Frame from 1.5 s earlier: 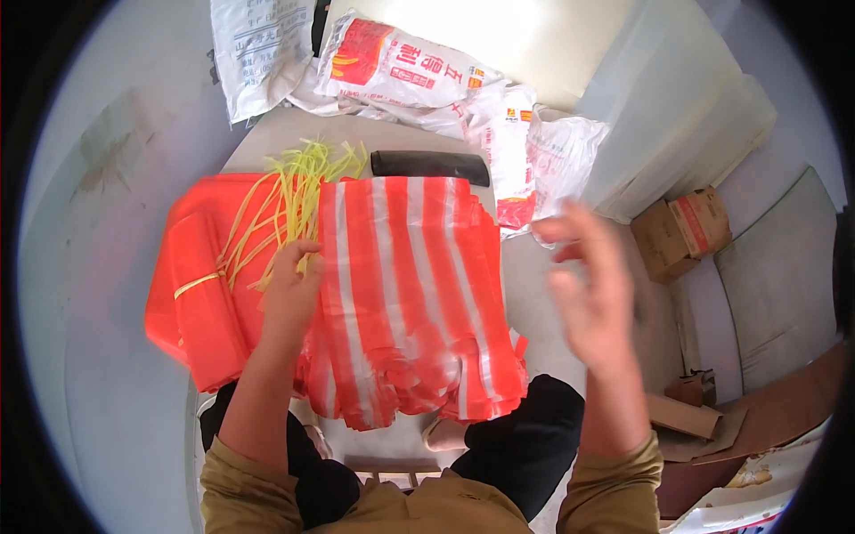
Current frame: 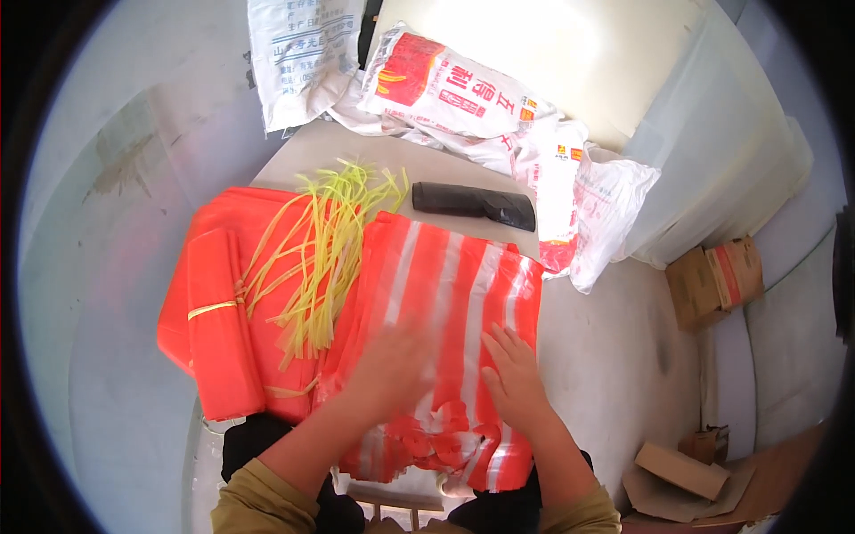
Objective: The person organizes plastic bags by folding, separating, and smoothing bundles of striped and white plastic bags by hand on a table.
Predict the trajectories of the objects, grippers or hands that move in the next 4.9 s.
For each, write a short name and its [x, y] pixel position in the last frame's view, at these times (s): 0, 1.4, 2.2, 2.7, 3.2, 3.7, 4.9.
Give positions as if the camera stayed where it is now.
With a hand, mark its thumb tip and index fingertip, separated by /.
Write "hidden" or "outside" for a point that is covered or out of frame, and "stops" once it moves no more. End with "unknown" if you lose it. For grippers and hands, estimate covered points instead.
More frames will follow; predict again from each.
stack of red-and-white striped plastic bags: [436, 347] [440, 332] [435, 342] [427, 328] [426, 332] [429, 330] [430, 340]
left hand: [428, 373]/[422, 327] [449, 431]/[465, 385] unknown
right hand: [487, 371]/[488, 338] [426, 282]/[434, 240] [502, 265]/[514, 244] [381, 276]/[384, 244] [372, 250]/[381, 232] [375, 243]/[381, 234] [503, 268]/[510, 251]

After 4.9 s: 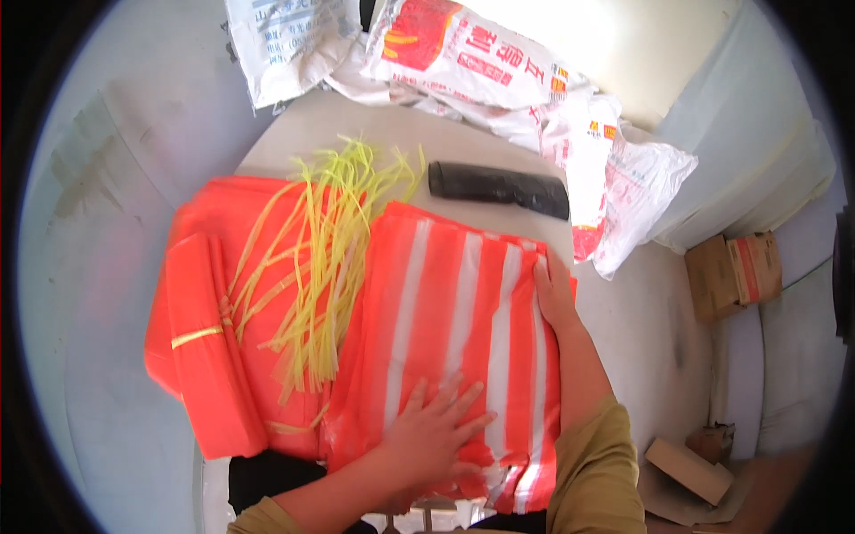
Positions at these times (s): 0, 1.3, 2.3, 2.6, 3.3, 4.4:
stack of red-and-white striped plastic bags: [452, 354] [462, 380] [455, 392] [441, 396] [435, 406] [458, 386]
left hand: [482, 468]/[487, 414] [452, 476]/[482, 430] [434, 421]/[445, 390] [384, 382]/[368, 346] [401, 447]/[380, 369] [376, 426]/[385, 394]
right hand: [535, 266]/[542, 244] [508, 469]/[506, 459] [511, 438]/[507, 431] [533, 426]/[526, 422] [522, 441]/[519, 431] [562, 433]/[569, 412]

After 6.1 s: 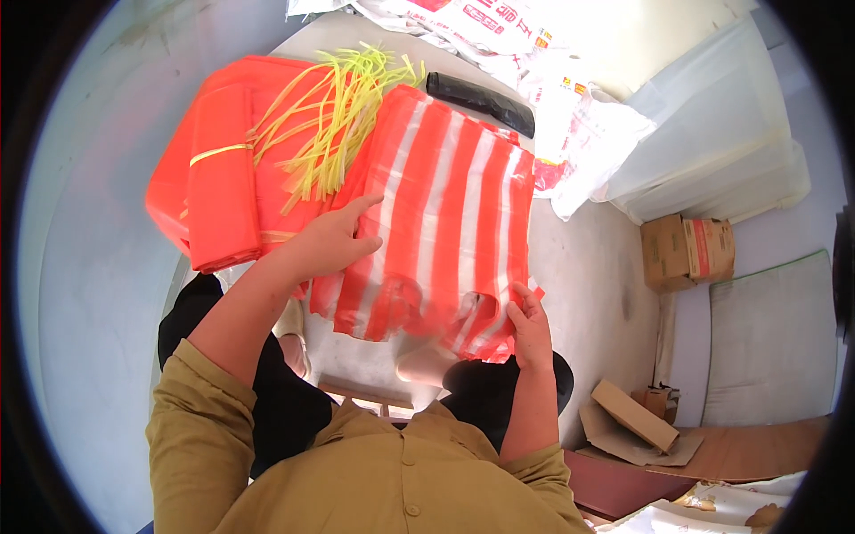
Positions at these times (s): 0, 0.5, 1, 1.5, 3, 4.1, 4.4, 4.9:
stack of red-and-white striped plastic bags: [436, 224] [436, 226] [431, 224] [434, 219] [433, 217] [444, 219] [451, 222] [476, 218]
left hand: [373, 242]/[377, 195] [351, 286]/[373, 245] [363, 253]/[364, 194] [389, 281]/[403, 222] [384, 268]/[400, 201] [467, 299]/[502, 278] [463, 306]/[501, 279] [497, 291]/[500, 272]
right hand: [509, 302]/[511, 284] [505, 326]/[502, 309] [517, 345]/[514, 347] [485, 301]/[503, 266] [505, 303]/[517, 278] [523, 306]/[530, 281] [502, 327]/[512, 299] [498, 324]/[508, 293]

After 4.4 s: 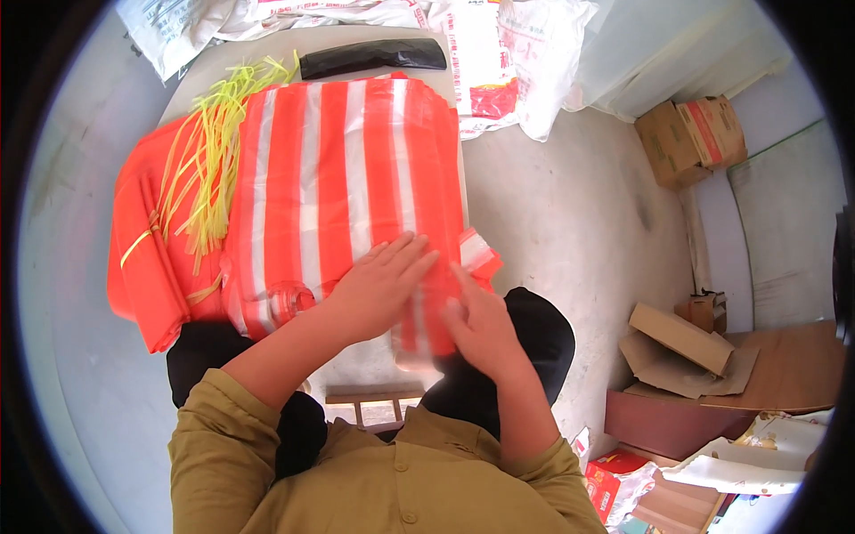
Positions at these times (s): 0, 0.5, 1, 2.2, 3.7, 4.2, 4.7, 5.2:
left hand: [399, 295]/[431, 251] [414, 274]/[426, 243] [386, 234]/[394, 251] [388, 231]/[396, 245] [391, 231]/[400, 239] [392, 229]/[404, 241] [388, 222]/[407, 239] [370, 214]/[401, 236]
right hand: [449, 308]/[457, 269] [420, 317]/[424, 274] [447, 298]/[466, 255] [488, 256]/[513, 234] [475, 266]/[459, 283] [448, 271]/[434, 277] [431, 267]/[424, 253] [421, 256]/[406, 246]

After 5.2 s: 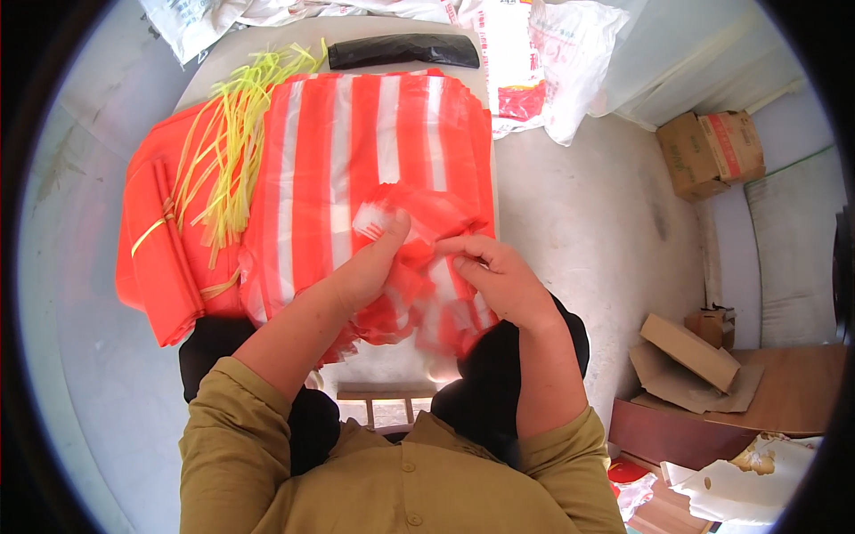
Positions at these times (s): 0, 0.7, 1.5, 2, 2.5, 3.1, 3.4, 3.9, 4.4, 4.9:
stack of red-and-white striped plastic bags: [370, 204] [391, 197] [396, 192] [397, 194] [397, 195] [408, 194] [407, 195] [393, 195] stops
left hand: [405, 215]/[434, 239] [413, 287]/[423, 270] [420, 259]/[426, 252] [397, 211]/[411, 206] [398, 214]/[413, 208] [418, 250]/[426, 238] [416, 237]/[419, 227] [397, 210]/[406, 205] [395, 209]/[410, 205] [392, 203]/[408, 200]
right hand: [457, 262]/[440, 251] [473, 274]/[450, 265] [421, 283]/[414, 242] [496, 255]/[494, 226] [485, 260]/[490, 221] [441, 242]/[441, 206] [438, 242]/[434, 203] [505, 246]/[497, 228] [475, 258]/[483, 218] [468, 290]/[458, 258]

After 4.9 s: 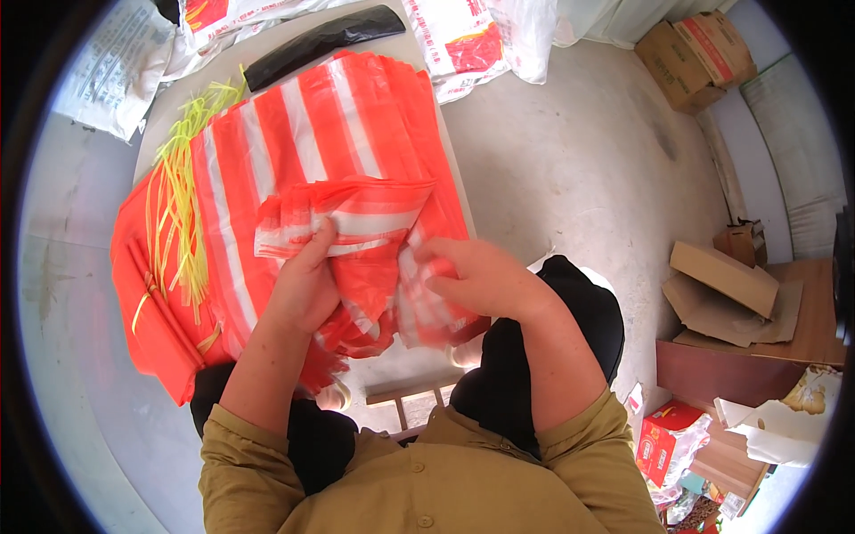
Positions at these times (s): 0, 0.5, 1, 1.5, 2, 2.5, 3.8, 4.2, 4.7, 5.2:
left hand: [324, 215]/[349, 203] [330, 217]/[352, 206] [366, 266]/[381, 243] [346, 229]/[354, 215] [325, 212]/[341, 203] [329, 218]/[346, 207] [337, 222]/[346, 209] [338, 222]/[348, 210] [338, 223]/[349, 211] [351, 241]/[366, 220]
right hand: [437, 282]/[420, 248] [421, 271]/[405, 262] [374, 223]/[365, 200] [457, 174]/[423, 174] [439, 243]/[438, 219] [405, 235]/[384, 222] [429, 247]/[442, 197] [430, 251]/[439, 198] [415, 248]/[402, 228] [394, 238]/[372, 202]

